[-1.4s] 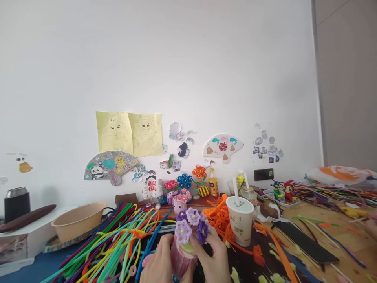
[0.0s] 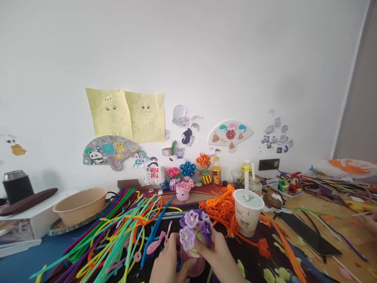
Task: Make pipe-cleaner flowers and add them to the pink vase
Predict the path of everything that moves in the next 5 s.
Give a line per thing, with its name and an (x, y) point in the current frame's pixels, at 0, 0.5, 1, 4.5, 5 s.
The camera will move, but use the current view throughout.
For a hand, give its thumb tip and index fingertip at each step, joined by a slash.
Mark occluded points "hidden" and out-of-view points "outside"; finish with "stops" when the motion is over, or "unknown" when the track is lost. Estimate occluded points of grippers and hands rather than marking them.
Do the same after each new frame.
pink vase with purple pipe-cleaner flowers: (194, 239) (197, 241) (199, 242) (201, 229) (200, 234)
right hand: (195, 237)/(191, 227) (200, 235)/(195, 227) (200, 260)/(198, 222) (217, 233)/(206, 208) (216, 232)/(208, 207)

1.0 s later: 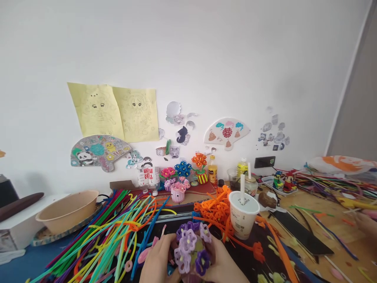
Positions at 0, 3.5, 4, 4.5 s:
pink vase with purple pipe-cleaner flowers: (192, 252) (194, 241) stops
right hand: (193, 274)/(192, 228) (211, 247)/(200, 216) (210, 245)/(202, 215) (206, 239)/(200, 216)

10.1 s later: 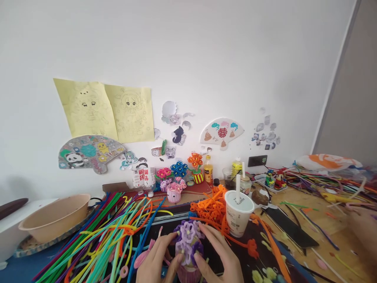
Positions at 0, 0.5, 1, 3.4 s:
right hand: (199, 251)/(200, 227) (204, 247)/(201, 234) (211, 255)/(213, 228) (192, 270)/(197, 233)

